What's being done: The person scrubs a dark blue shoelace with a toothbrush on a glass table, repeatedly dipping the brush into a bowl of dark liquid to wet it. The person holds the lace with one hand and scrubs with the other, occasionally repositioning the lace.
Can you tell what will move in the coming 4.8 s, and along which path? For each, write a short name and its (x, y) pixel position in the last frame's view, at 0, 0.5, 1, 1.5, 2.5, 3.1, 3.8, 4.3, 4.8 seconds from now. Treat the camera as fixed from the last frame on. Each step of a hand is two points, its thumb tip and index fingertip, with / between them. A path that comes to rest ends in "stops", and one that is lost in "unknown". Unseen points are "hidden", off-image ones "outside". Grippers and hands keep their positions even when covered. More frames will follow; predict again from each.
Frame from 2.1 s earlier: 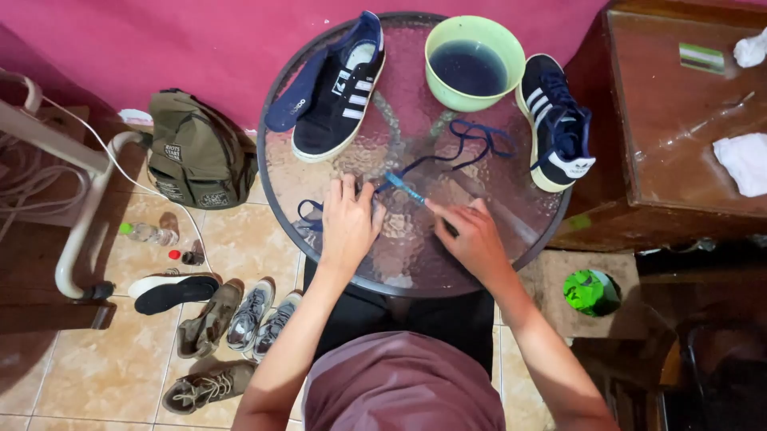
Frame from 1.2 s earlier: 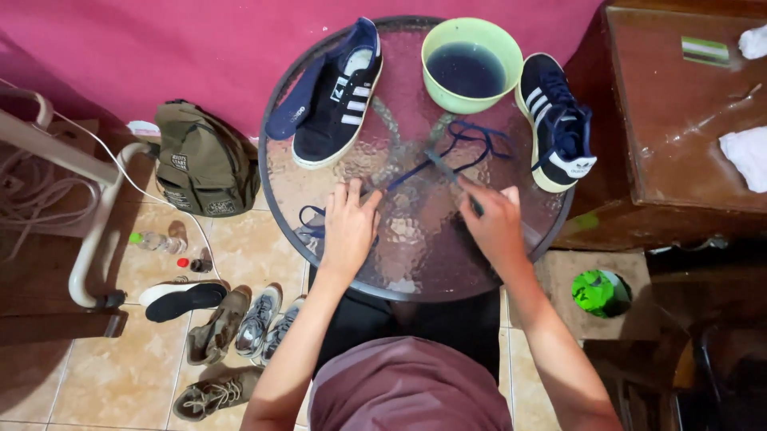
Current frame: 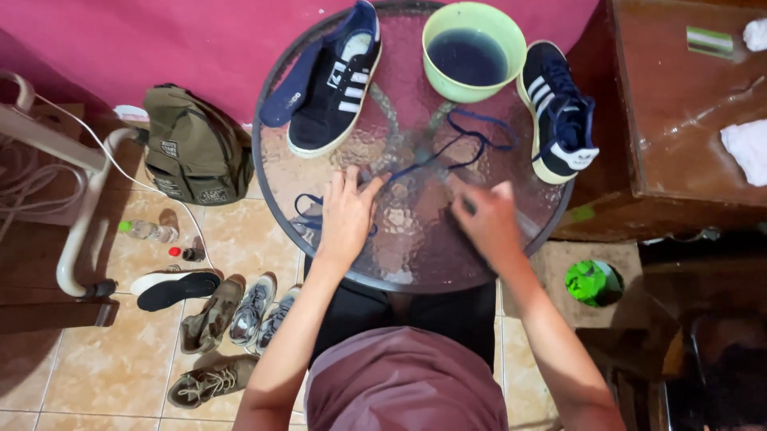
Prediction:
blue toothbrush: (445, 178) (438, 184) (448, 177) (437, 180) (428, 190) (476, 173) (449, 157) (444, 128) (447, 134)
left hand: (373, 202)/(385, 181) (380, 202)/(375, 184) (381, 203)/(370, 181) (379, 194)/(366, 177) (386, 201)/(376, 185) (377, 193)/(369, 188) (396, 208)/(397, 177) (396, 209)/(393, 180) (391, 203)/(386, 180)
right hand: (455, 198)/(453, 189) (454, 201)/(450, 195) (458, 197)/(460, 191) (455, 201)/(444, 187) (445, 211)/(438, 201) (477, 186)/(472, 177) (460, 184)/(467, 166) (447, 151)/(459, 133) (467, 160)/(465, 146)

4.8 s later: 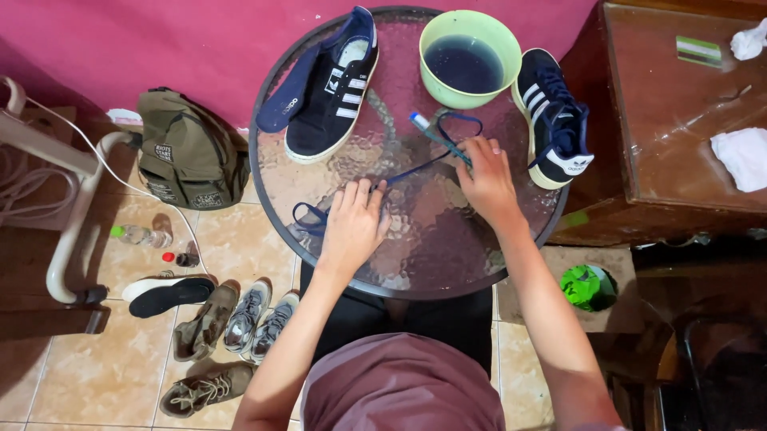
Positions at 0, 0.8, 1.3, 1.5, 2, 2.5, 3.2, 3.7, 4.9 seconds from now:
blue toothbrush: (442, 140) (440, 141) (430, 158) (444, 139) (415, 183) (436, 182) (437, 180) (448, 173) (466, 174)
right hand: (463, 166)/(461, 153) (453, 163)/(457, 159) (449, 173)/(452, 153) (445, 171)/(456, 146) (433, 201)/(424, 192) (439, 201)/(439, 193) (440, 197)/(439, 188) (453, 190)/(454, 184) (472, 189)/(470, 178)

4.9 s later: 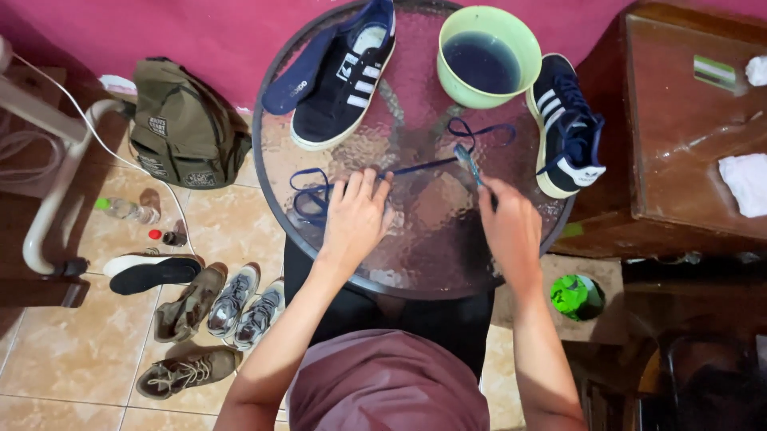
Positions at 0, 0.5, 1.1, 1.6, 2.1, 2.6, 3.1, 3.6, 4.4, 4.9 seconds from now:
blue toothbrush: (476, 175) (471, 131) (460, 111) (486, 98) (567, 102) (511, 102) (476, 102) (492, 103) (430, 193) (421, 195)
dark blue shoelace: (401, 170) (411, 164) (415, 169) (422, 169) (429, 166) (417, 168) (420, 168) (417, 170) stops
left hand: (390, 204)/(390, 177) (406, 208)/(405, 168) (405, 206)/(406, 174) (404, 208)/(406, 178) (402, 207)/(403, 179) (404, 206)/(403, 177) (405, 209)/(403, 177) (404, 208)/(404, 177) (400, 205)/(393, 182) (399, 203)/(395, 186)
right hand: (481, 191)/(479, 179) (459, 161)/(470, 161) (448, 145)/(462, 145) (458, 133)/(474, 134) (514, 116)/(528, 130) (477, 136)/(497, 142) (461, 153)/(476, 146) (470, 150)/(487, 145) (440, 213)/(450, 205) (434, 216)/(427, 205)

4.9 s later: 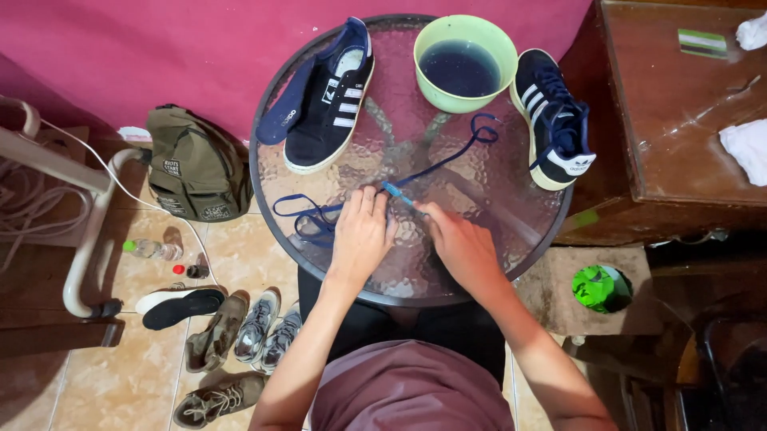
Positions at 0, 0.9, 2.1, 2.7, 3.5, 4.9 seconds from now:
blue toothbrush: (412, 205) (428, 199) (472, 168) (425, 192) (434, 185) (479, 167)
dark blue shoelace: (400, 182) (397, 184) (384, 188) (390, 186) (389, 191) (400, 188)
right hand: (427, 223)/(419, 213) (444, 224)/(431, 205) (482, 186)/(478, 175) (440, 216)/(428, 197) (447, 204)/(440, 192) (488, 187)/(485, 177)

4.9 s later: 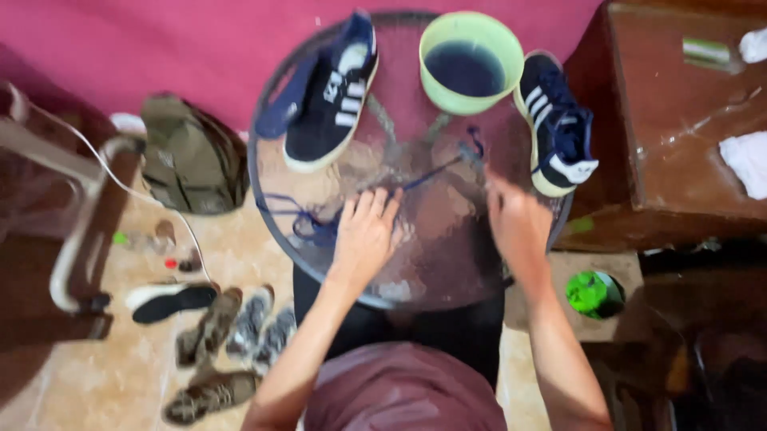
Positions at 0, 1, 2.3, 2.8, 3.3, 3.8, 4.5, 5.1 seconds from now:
blue toothbrush: (482, 171) (455, 126) (471, 120) (550, 123) (540, 128) (417, 132) (508, 111) (520, 101)
right hand: (490, 191)/(487, 181) (444, 159)/(472, 145) (466, 158)/(478, 146) (486, 145)/(509, 149) (503, 133)/(519, 114) (408, 172)/(433, 151) (451, 141)/(477, 142) (487, 126)/(499, 120)

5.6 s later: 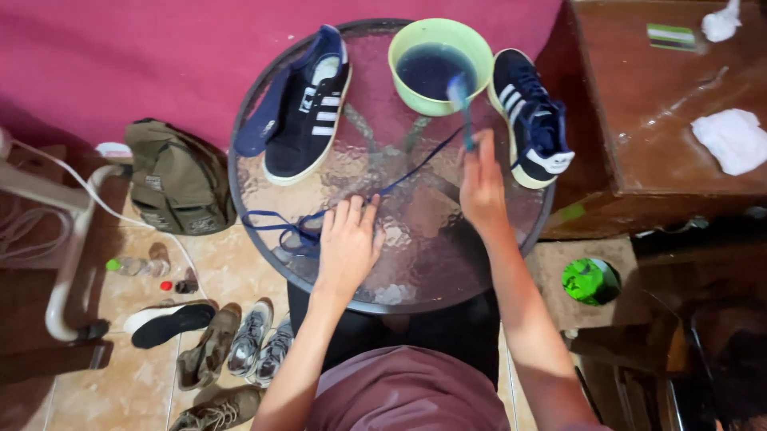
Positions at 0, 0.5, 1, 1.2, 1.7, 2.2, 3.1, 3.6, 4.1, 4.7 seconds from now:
blue toothbrush: (465, 117) (417, 193) (413, 201) (409, 203) (429, 183) (454, 168) (455, 170) (463, 167) (408, 196) (462, 172)
dark blue shoelace: (383, 192) (377, 193) (375, 192) (371, 194) (373, 194) (369, 196) (361, 198) stops
left hand: (381, 228)/(377, 199) (380, 223)/(374, 199) (377, 223)/(373, 199) (378, 221)/(374, 196) (377, 224)/(371, 199) (375, 222)/(366, 203) (365, 217)/(354, 206) (365, 219)/(354, 206) (364, 219)/(360, 206) (366, 221)/(360, 203)
right hand: (465, 154)/(475, 141) (436, 220)/(427, 208) (436, 226)/(427, 212) (423, 227)/(417, 213) (439, 209)/(433, 191) (464, 188)/(456, 172) (468, 192)/(458, 177) (474, 186)/(466, 173) (428, 223)/(414, 202) (470, 193)/(465, 178)

